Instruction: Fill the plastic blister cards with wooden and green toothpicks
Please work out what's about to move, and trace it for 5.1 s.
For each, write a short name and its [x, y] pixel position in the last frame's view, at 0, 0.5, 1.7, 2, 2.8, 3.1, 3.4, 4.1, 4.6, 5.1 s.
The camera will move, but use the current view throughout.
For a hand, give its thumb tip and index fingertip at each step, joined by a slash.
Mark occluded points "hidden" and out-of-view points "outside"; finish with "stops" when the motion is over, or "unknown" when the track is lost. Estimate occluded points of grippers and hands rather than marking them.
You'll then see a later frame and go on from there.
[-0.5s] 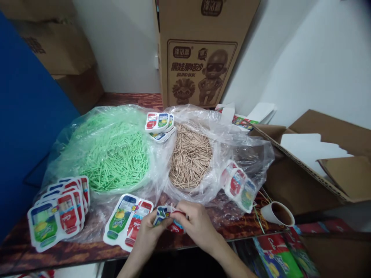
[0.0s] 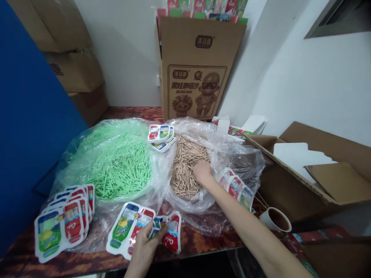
soda-print plastic pouch: [166, 230] [161, 229] [174, 240] [144, 221] [145, 220] [145, 219] [144, 219] [146, 221] [159, 219] [177, 213]
bunch of wooden toothpicks: hidden hidden hidden [173, 219] [177, 222] [176, 222] [174, 223] [176, 222] [184, 205] [191, 193]
left hand: [168, 226]/[166, 229] [163, 226]/[162, 226] [174, 236]/[177, 223] [146, 219]/[143, 215] [147, 216]/[144, 212] [146, 216]/[144, 212] [145, 216]/[142, 213] [148, 219]/[146, 215] [160, 218]/[159, 216] [179, 212]/[176, 214]

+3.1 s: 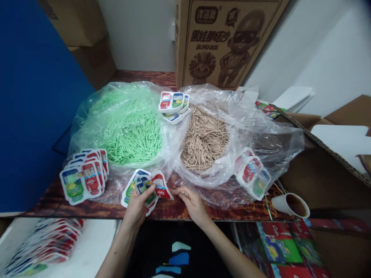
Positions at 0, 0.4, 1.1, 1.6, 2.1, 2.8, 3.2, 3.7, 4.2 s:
soda-print plastic pouch: [155, 188] [153, 187] [156, 189] [168, 189] [187, 186] [189, 187] [185, 188] [181, 183] [164, 190]
bunch of wooden toothpicks: [185, 194] [183, 194] [184, 194] [195, 181] [205, 170] [207, 162] [201, 168] [189, 176] hidden
left hand: [156, 185]/[153, 181] [154, 185]/[151, 181] [157, 188]/[155, 183] [170, 189]/[169, 187] [189, 186]/[186, 187] [192, 185]/[190, 184] [188, 185]/[187, 185] [184, 182]/[183, 181] [162, 186]/[160, 188]
right hand: [180, 193]/[174, 195] [179, 194]/[173, 196] [180, 193]/[175, 196] [190, 181]/[184, 183] [200, 169]/[194, 171] [208, 157]/[205, 159] [201, 163]/[198, 165] [193, 177]/[189, 179] [200, 174]/[194, 169]

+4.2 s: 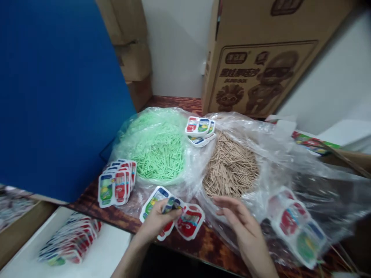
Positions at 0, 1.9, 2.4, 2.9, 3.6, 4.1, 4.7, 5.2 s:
soda-print plastic pouch: [158, 211] [158, 211] [158, 211] [158, 211] [157, 214] [151, 215] [155, 208] [157, 209]
right hand: [224, 208]/[218, 200] [206, 226]/[201, 226] [207, 226]/[201, 226] [207, 225]/[201, 225] [206, 224]/[200, 223] [204, 222]/[200, 223] [172, 164]/[168, 167] [174, 167]/[172, 168]

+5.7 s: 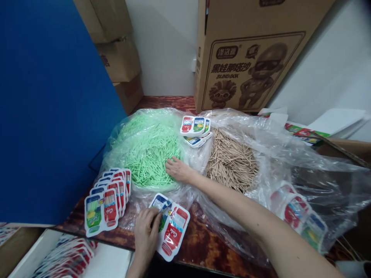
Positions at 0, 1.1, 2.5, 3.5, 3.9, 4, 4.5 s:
soda-print plastic pouch: [167, 225] [168, 225] [168, 226] [166, 227] [167, 225] [168, 226] [178, 236]
bunch of green toothpicks: hidden [171, 153] [201, 216] [190, 182] [203, 220] [206, 222] [214, 230]
left hand: [160, 214]/[161, 214] [159, 215]/[160, 215] [160, 215]/[160, 216] [158, 215]/[160, 215] [159, 215]/[159, 215] [159, 215]/[159, 216] [167, 218]/[167, 218]
right hand: [169, 172]/[169, 175] [164, 152]/[165, 150] [197, 217]/[193, 216] [185, 182]/[180, 185] [199, 219]/[193, 220] [201, 220]/[194, 220] [208, 227]/[200, 225]

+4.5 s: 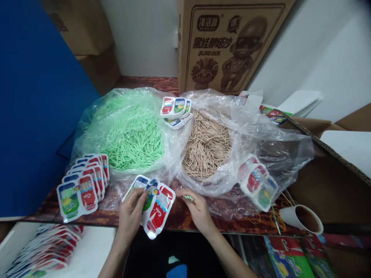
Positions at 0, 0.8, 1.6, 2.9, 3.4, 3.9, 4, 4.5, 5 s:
soda-print plastic pouch: [155, 208] [160, 214] [168, 218] [173, 223] [177, 222] [179, 221] [180, 221] [185, 217] [185, 220]
bunch of green toothpicks: [188, 198] [188, 201] [190, 199] [189, 192] [189, 193] [191, 191] [191, 191] [199, 187] [193, 179]
left hand: [145, 194]/[147, 195] [151, 200]/[152, 200] [157, 201]/[160, 203] [163, 204]/[166, 205] [168, 203]/[170, 204] [169, 203]/[171, 204] [170, 203]/[173, 204] [174, 199]/[177, 201] [175, 201]/[179, 202]
right hand: [183, 196]/[176, 195] [183, 199]/[176, 198] [185, 197]/[178, 197] [183, 191]/[176, 189] [185, 192]/[177, 190] [186, 191]/[179, 189] [186, 191]/[179, 188] [192, 186]/[186, 185] [193, 174]/[189, 178]

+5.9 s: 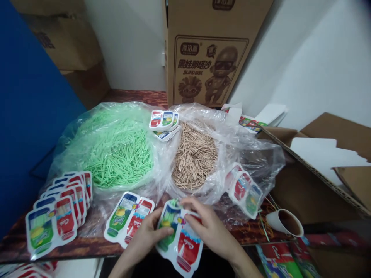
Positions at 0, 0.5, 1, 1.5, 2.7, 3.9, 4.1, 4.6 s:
soda-print plastic pouch: [180, 236] [179, 232] [183, 241] [180, 232] [177, 227] [171, 228] [173, 227] [162, 216]
left hand: [175, 229]/[175, 219] [180, 236]/[179, 237] [181, 235]/[181, 235] [174, 223]/[179, 224] [178, 218]/[176, 216] [174, 221]/[172, 226] [175, 221]/[173, 225] [164, 204]/[162, 203]
right hand: [187, 218]/[176, 209] [183, 225]/[174, 224] [180, 231]/[171, 227] [185, 219]/[183, 222] [177, 207]/[183, 217] [200, 160]/[202, 166] [198, 159]/[201, 164] [196, 157]/[199, 161]

